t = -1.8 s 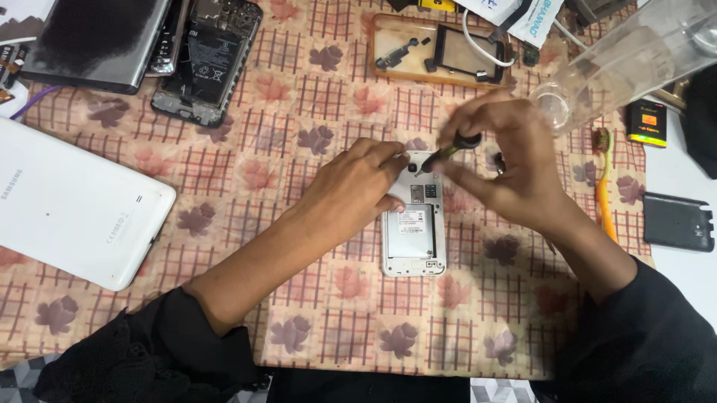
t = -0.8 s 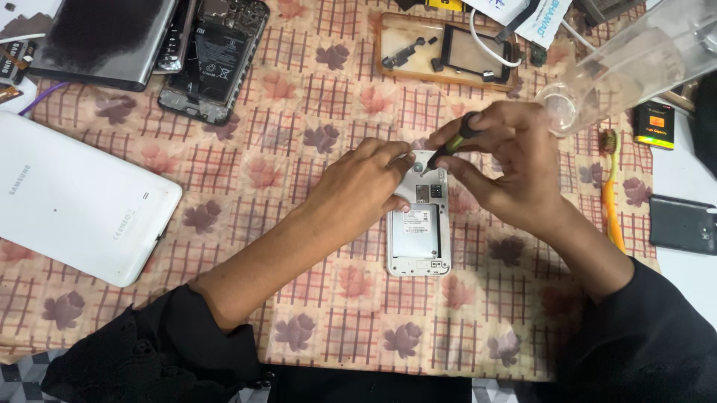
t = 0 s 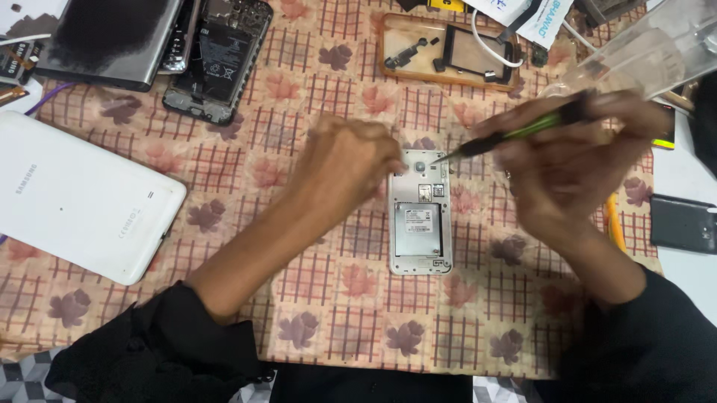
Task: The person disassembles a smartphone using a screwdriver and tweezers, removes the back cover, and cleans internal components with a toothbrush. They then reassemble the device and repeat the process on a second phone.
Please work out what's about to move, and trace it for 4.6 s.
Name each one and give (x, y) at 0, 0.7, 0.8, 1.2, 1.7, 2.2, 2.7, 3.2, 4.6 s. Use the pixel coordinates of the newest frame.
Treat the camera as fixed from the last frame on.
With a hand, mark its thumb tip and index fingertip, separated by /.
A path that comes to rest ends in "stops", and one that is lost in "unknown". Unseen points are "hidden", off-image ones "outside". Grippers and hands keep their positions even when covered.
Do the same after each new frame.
black and green screwdriver: (532, 125) (479, 144) (484, 139) (466, 162) (469, 171) (464, 174) (456, 176) (472, 165) (434, 260)
white phone midframe: (420, 212) (420, 212) (420, 212) (420, 212) (426, 209) (424, 210) (422, 211) (428, 202) (320, 78)
blue-green circuit board: hidden hidden hidden hidden hidden hidden hidden (436, 209) (421, 178)
left hand: (395, 151)/(393, 157) (337, 169)/(334, 158) (341, 154)/(336, 150) (413, 233)/(398, 138) (418, 223)/(415, 143) (413, 223)/(398, 142) (405, 214)/(395, 142) (419, 197)/(399, 133) (398, 205)/(405, 165)
right hand: (510, 127)/(581, 101) (451, 170)/(453, 112) (461, 160)/(461, 115) (434, 213)/(450, 142) (438, 224)/(459, 167) (438, 222)/(459, 144) (434, 215)/(450, 141) (437, 197)/(445, 137) (426, 281)/(425, 251)

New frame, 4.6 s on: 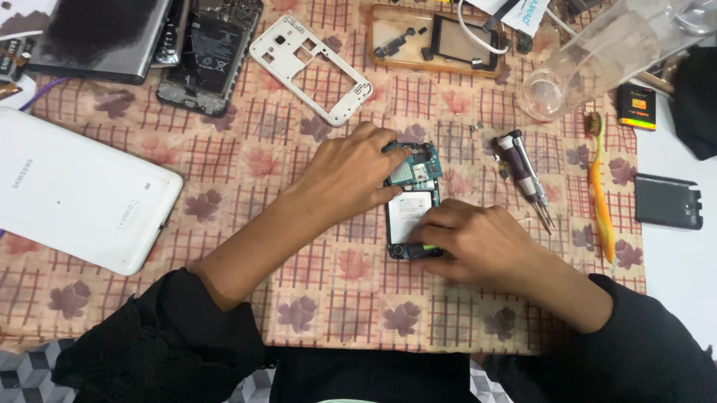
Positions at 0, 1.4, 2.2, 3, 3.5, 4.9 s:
black and green screwdriver: (429, 247) (460, 180) (578, 110) (569, 178) stops
blue-green circuit board: (414, 168) (428, 183) (485, 115) stops
yellow-orange toothbrush: (598, 188) (598, 188) (598, 188) (605, 178) (545, 181) outside
left hand: (392, 196)/(399, 156) (420, 208)/(434, 142) (405, 221)/(416, 147) (399, 223)/(401, 141) (397, 214)/(402, 120) (393, 218)/(401, 130)
right hand: (422, 270)/(420, 240) (442, 207)/(440, 171) (561, 126)/(561, 113) (603, 168)/(617, 175) (557, 208)/(564, 174) outside

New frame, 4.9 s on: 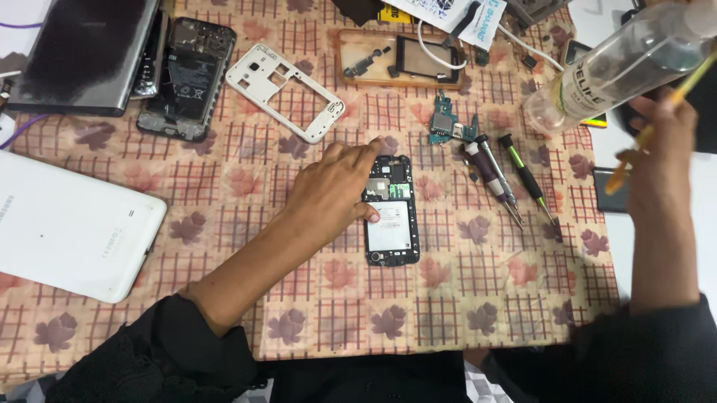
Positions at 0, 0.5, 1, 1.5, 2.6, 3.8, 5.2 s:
yellow-orange toothbrush: (661, 118) (452, 201) (422, 192) (421, 198) (439, 195) (451, 223) (449, 277)
left hand: (374, 223)/(374, 140) (372, 222)/(372, 137) (368, 217)/(373, 132) (373, 218)/(372, 129) (374, 221)/(387, 146) (385, 233)/(370, 156) (389, 233)/(374, 155)
right hand: (669, 103)/(665, 93) (479, 220)/(462, 211) (454, 215)/(418, 181) (445, 230)/(411, 188) (440, 261)/(441, 188) (483, 259)/(454, 216) (473, 307)/(443, 267)

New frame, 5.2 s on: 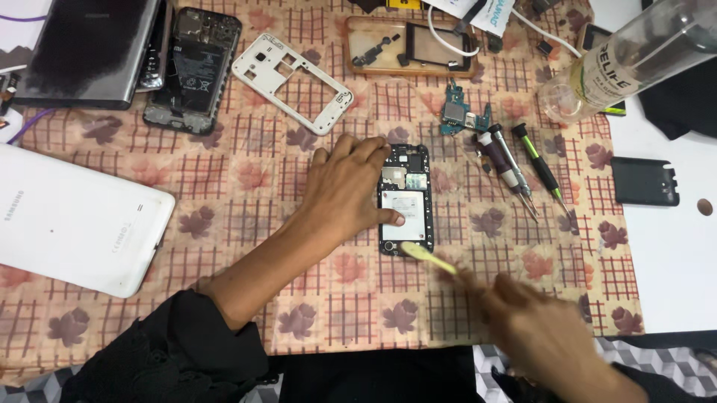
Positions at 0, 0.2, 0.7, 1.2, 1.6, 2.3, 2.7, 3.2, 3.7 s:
yellow-orange toothbrush: (462, 273) (444, 263) (444, 258) (439, 232) (463, 223) (457, 209) (440, 191) (446, 184) (449, 195)
left hand: (397, 228)/(382, 147) (396, 227)/(381, 147) (380, 196)/(385, 153) (371, 191)/(385, 151) (374, 198)/(383, 151) (379, 206)/(384, 149) stops
right hand: (483, 302)/(453, 262) (483, 286)/(442, 257) (470, 274)/(440, 246) (458, 262)/(438, 218) (495, 258)/(461, 219) (477, 243)/(452, 205) (445, 250)/(434, 181) (450, 236)/(442, 182) (449, 251)/(443, 188)

